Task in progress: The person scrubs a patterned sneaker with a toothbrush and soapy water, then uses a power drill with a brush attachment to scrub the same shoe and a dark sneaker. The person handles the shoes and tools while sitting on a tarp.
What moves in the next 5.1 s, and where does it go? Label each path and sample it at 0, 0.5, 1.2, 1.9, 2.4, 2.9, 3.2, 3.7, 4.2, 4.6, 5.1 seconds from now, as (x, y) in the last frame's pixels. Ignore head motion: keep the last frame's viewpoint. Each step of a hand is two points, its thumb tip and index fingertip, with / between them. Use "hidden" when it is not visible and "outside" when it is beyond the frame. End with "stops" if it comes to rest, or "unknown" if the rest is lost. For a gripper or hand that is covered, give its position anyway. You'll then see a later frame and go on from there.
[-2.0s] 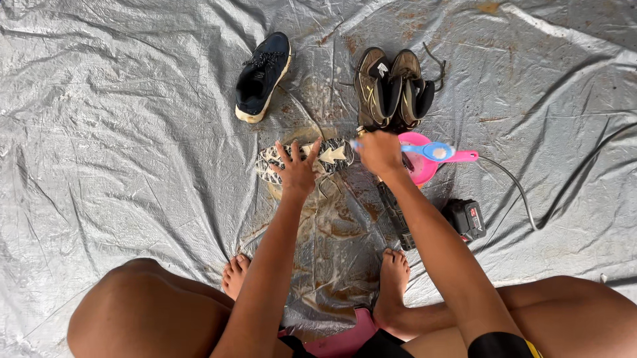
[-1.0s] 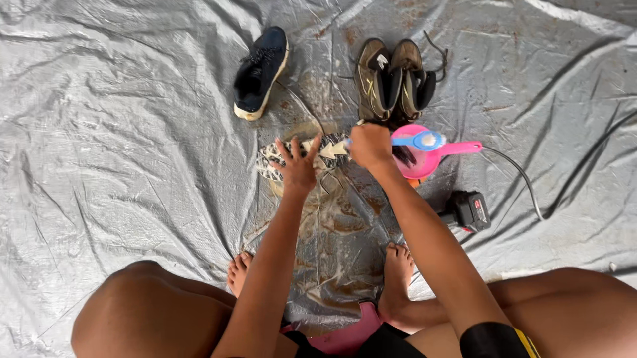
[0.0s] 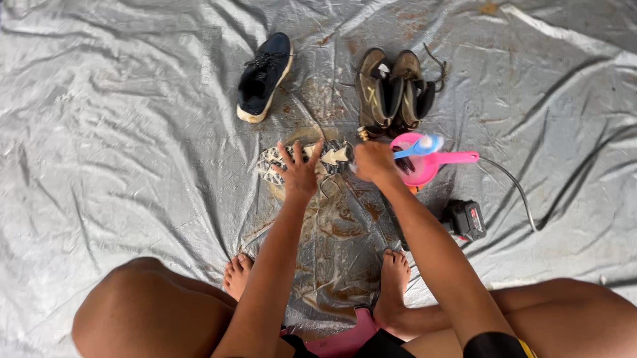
blue long-handled brush: (403, 153) (406, 153) (402, 144) (406, 135) (403, 132) (405, 133) (404, 133) (406, 141) (404, 136) (404, 142) (399, 138)
right hand: (356, 169)/(360, 162) (354, 158)/(360, 157) (357, 166)/(361, 158) (354, 145)/(361, 142) (352, 148)/(359, 144) (352, 148)/(361, 142) (358, 153)/(365, 148) (357, 152)/(365, 148) (354, 147)/(365, 146) (355, 154)/(364, 151) (350, 159)/(357, 152)

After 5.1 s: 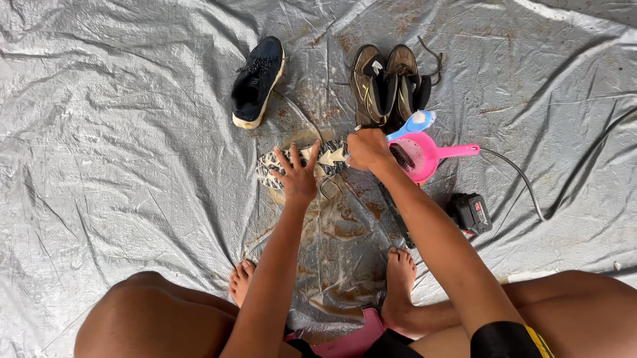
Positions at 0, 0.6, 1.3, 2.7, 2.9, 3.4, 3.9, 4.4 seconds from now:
navy sneaker with patterned sole: (304, 162) (304, 163) (302, 162) (307, 167) (308, 165) (311, 170) (322, 175) (317, 179)
blue long-handled brush: (395, 135) (397, 137) (389, 149) (394, 145) (389, 151) (382, 146) stops
small dark scrub brush: (402, 156) (402, 156) (402, 156) hidden hidden (395, 150) (409, 127) (335, 137)
left hand: (316, 182)/(317, 143) (318, 182)/(317, 142) (316, 181)/(317, 142) (321, 182)/(316, 145) (321, 182)/(317, 145) (328, 183)/(314, 146) (336, 185)/(309, 147) (328, 211)/(310, 160)
right hand: (347, 160)/(354, 152) (350, 162)/(355, 157) (342, 172)/(352, 164) (382, 143)/(379, 140) (379, 159)/(387, 157) (391, 164)/(394, 144) (399, 130)/(424, 111) (326, 144)/(332, 124)

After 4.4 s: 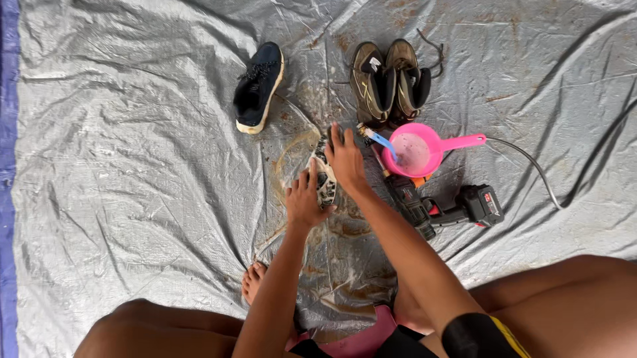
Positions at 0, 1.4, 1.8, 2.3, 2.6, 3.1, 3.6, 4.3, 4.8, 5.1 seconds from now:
small dark scrub brush: (336, 134) (330, 152) (335, 153) (332, 146) (353, 149) (352, 137) (351, 135) (365, 167) (367, 167) (352, 137)
left hand: (335, 209)/(313, 159) (333, 206)/(314, 164) (328, 208)/(314, 162) (327, 206)/(314, 161) (325, 205)/(314, 160) (327, 210)/(313, 158) (314, 194)/(320, 150) (321, 188)/(320, 154) stops
right hand: (328, 142)/(333, 122) (327, 163)/(309, 148) (337, 159)/(318, 144) (332, 152)/(312, 139) (351, 161)/(337, 141) (343, 143)/(339, 124) (339, 144)/(340, 126) (358, 172)/(358, 157) (360, 171)/(361, 157) (346, 144)/(348, 130)

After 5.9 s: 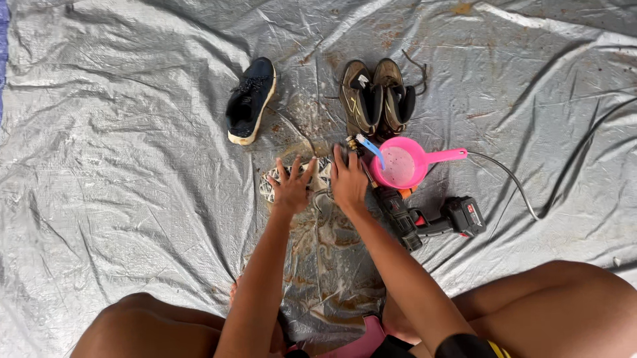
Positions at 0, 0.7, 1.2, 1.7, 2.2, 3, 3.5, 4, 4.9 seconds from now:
small dark scrub brush: (341, 155) (329, 180) (320, 176) (304, 188) (304, 173) (319, 151) (329, 176) (327, 163) (342, 173)
left hand: (313, 193)/(315, 160) (313, 192)/(312, 158) (304, 199)/(295, 160) (297, 200)/(295, 162) (291, 207)/(290, 165) (281, 204)/(290, 158) (315, 174)/(287, 153) (312, 194)/(305, 161) (316, 191)/(301, 161)
right hand: (333, 161)/(336, 146) (323, 186)/(322, 171) (316, 184)/(313, 167) (300, 199)/(297, 182) (298, 179)/(296, 162) (314, 158)/(317, 141) (328, 169)/(333, 164) (320, 173)/(318, 154) (332, 176)/(339, 164)

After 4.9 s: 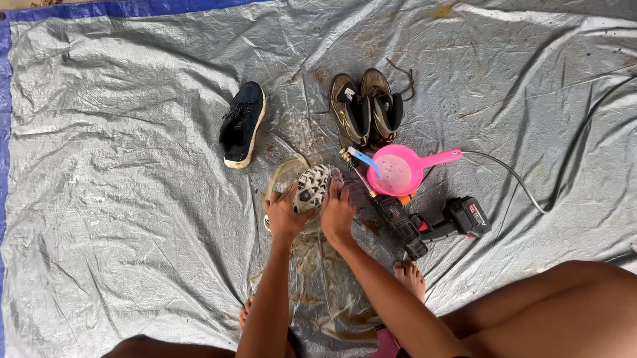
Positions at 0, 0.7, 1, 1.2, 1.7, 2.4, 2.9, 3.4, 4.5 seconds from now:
navy sneaker with patterned sole: (304, 195) (307, 195) (307, 194) (307, 194) (308, 196) (305, 194) (313, 205) (298, 174) (286, 195)
small dark scrub brush: (337, 187) (365, 161) (389, 162) (390, 168) (396, 180) stops
black cordless drill-style washer gun: (401, 225) (401, 225) (401, 225) (401, 225) (413, 226) (395, 223) (391, 217) (367, 211) (346, 217)
left hand: (313, 208)/(295, 180) (313, 211)/(296, 181) (313, 211)/(296, 181) (313, 211)/(295, 179) (315, 211)/(295, 180) (314, 210)/(292, 188) (323, 220)/(296, 195) (315, 197)/(289, 169) (323, 173)/(317, 193)
right hand: (328, 192)/(334, 179) (355, 166)/(363, 155) (380, 169)/(391, 165) (366, 176)/(369, 163) (381, 228)/(386, 196) (384, 235)/(381, 195) (383, 234)/(380, 193) (356, 232)/(366, 184) (349, 263)/(349, 184)

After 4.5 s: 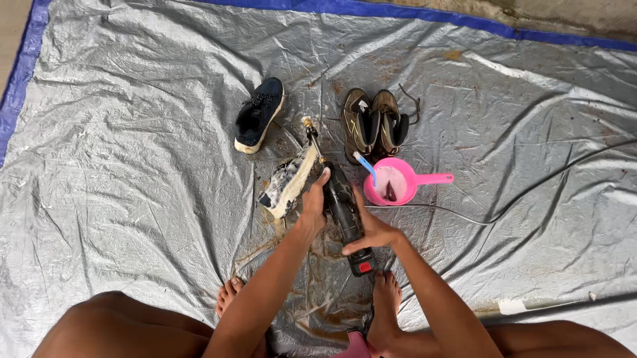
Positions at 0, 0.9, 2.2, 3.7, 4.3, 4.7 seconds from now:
navy sneaker with patterned sole: (291, 181) (295, 174) (309, 170) stops
black cordless drill-style washer gun: (343, 211) (353, 178) (377, 194) (387, 201) (410, 199) (425, 202)
left hand: (331, 165)/(318, 187) (303, 186)/(282, 187) (299, 193)/(285, 159) (293, 193)/(284, 160) stops
right hand: (340, 251)/(351, 181) (364, 207)/(373, 199) (397, 223)/(389, 205) (401, 232)/(404, 214) (423, 230)/(421, 210) (440, 234)/(429, 208)

